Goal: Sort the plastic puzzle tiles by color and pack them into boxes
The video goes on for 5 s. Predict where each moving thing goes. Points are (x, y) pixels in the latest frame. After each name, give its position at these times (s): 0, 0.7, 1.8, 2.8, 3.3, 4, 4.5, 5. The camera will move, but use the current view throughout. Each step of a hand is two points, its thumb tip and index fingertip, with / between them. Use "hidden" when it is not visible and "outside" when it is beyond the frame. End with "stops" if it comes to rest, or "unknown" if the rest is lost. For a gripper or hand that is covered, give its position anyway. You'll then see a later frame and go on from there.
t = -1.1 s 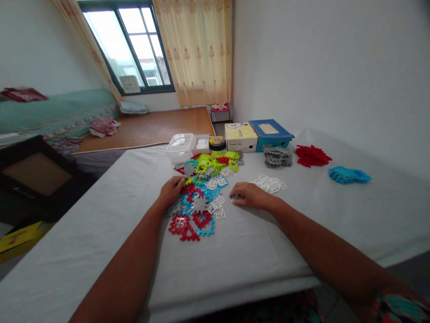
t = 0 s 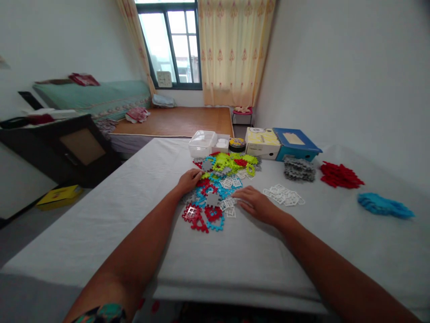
white frame tile: (234, 200) (248, 191) hidden hidden hidden hidden hidden hidden
white frame tile: hidden hidden hidden (239, 198) (243, 199) (249, 196) (269, 190) hidden
left hand: (202, 174)/(205, 174) (202, 173)/(205, 174) (202, 173)/(204, 173) (202, 173)/(205, 174) (202, 173)/(205, 174) (214, 176)/(216, 177) stops
right hand: (241, 203)/(232, 197) (251, 191)/(245, 189) (250, 196)/(246, 195) (242, 205)/(238, 198) (244, 206)/(239, 197) (247, 201)/(245, 196) (267, 187)/(267, 188) (275, 181)/(275, 182)

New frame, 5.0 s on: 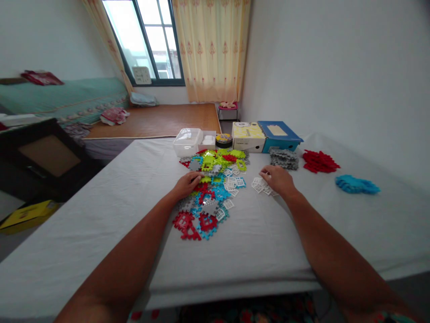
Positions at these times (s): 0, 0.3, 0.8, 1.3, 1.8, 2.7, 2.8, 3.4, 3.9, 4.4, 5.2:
white frame tile: hidden (239, 183) (237, 187) (249, 183) hidden hidden hidden hidden hidden hidden hidden
blue puzzle tile: (240, 183) (240, 183) (240, 183) (240, 183) (240, 183) (240, 183) (240, 183) (240, 183) (241, 188) (238, 182) (247, 171)
right hand: (262, 173)/(262, 174) (240, 187)/(235, 178) (239, 193)/(232, 184) (247, 181)/(242, 177) (270, 170)/(263, 168) (240, 190)/(235, 186) (238, 193)/(235, 187) (245, 185)/(242, 184) (240, 195)/(235, 185) (242, 184)/(236, 179) (250, 173)/(250, 171)

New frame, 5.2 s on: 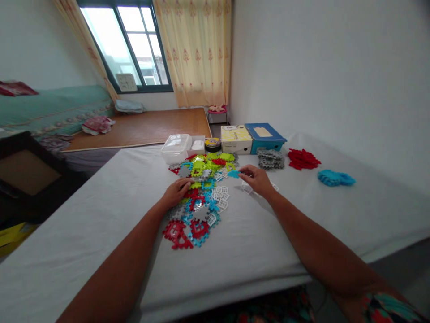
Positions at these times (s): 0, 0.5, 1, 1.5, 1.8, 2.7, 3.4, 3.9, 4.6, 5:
blue puzzle tile: (234, 174) (341, 163) (335, 175) stops
white frame tile: hidden hidden hidden hidden (220, 193) (228, 189) (240, 181) hidden hidden hidden
right hand: (239, 175)/(239, 173) (346, 167)/(345, 165) (363, 180)/(350, 174) (231, 197)/(224, 192) (224, 197)/(220, 193) (228, 190)/(225, 190) (238, 184)/(234, 181) (231, 199)/(227, 197) (231, 193)/(227, 192) (229, 193)/(229, 192)

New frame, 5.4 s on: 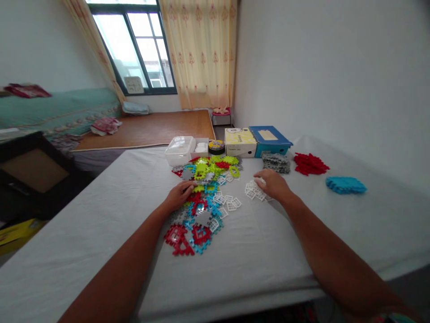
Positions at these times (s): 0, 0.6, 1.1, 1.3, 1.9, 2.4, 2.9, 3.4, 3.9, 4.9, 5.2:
white frame tile: (234, 204) (228, 201) (248, 185) (255, 183) hidden hidden hidden hidden hidden hidden hidden
white frame tile: hidden hidden (229, 202) (229, 202) (228, 200) (246, 187) hidden hidden hidden hidden hidden
white frame tile: hidden hidden hidden hidden hidden (227, 201) (227, 201) (227, 201) (228, 201) (245, 189) (256, 184)
right hand: (256, 180)/(254, 179) (233, 204)/(228, 199) (247, 183)/(245, 184) (252, 182)/(251, 182) (231, 202)/(228, 202) (245, 185)/(242, 184) (243, 197)/(240, 191) (236, 200)/(231, 192) (233, 204)/(228, 204) (245, 187)/(244, 187) (253, 185)/(254, 186)

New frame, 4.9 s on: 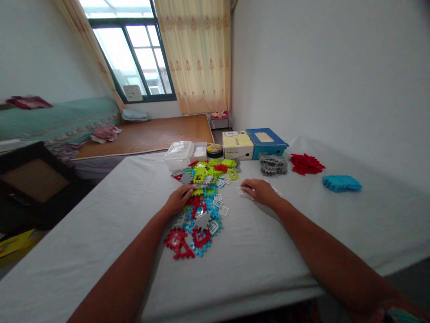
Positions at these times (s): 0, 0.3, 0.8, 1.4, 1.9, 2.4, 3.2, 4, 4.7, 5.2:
white frame tile: (243, 190) (255, 186) hidden hidden hidden hidden hidden hidden hidden hidden
white frame tile: (224, 210) (224, 210) (224, 210) (225, 207) (227, 206) (227, 206) (229, 204) (251, 186) hidden hidden
right hand: (244, 189)/(242, 188) (251, 186)/(252, 187) (252, 184)/(251, 179) (229, 210)/(224, 207) (235, 198)/(231, 195) (248, 187)/(248, 184) (231, 207)/(228, 206) (245, 187)/(245, 185) (226, 208)/(222, 211) (227, 211)/(226, 209)

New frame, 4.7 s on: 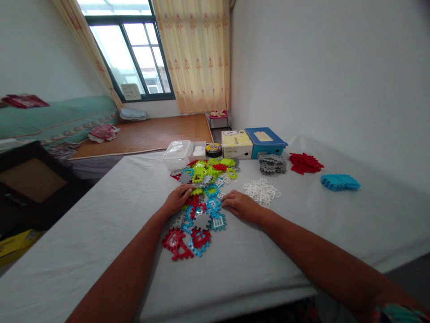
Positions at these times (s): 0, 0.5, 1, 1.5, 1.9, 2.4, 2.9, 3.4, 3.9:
blue puzzle tile: (214, 206) (216, 209) (215, 210) (216, 207) (217, 208) (217, 207) (279, 169) hidden hidden
right hand: (224, 208)/(221, 210) (226, 210)/(225, 209) (223, 213)/(221, 206) (224, 214)/(225, 210) (226, 212)/(216, 201) (224, 210)/(217, 204) (283, 167)/(283, 162) (323, 166)/(328, 159) (195, 270)/(180, 258)

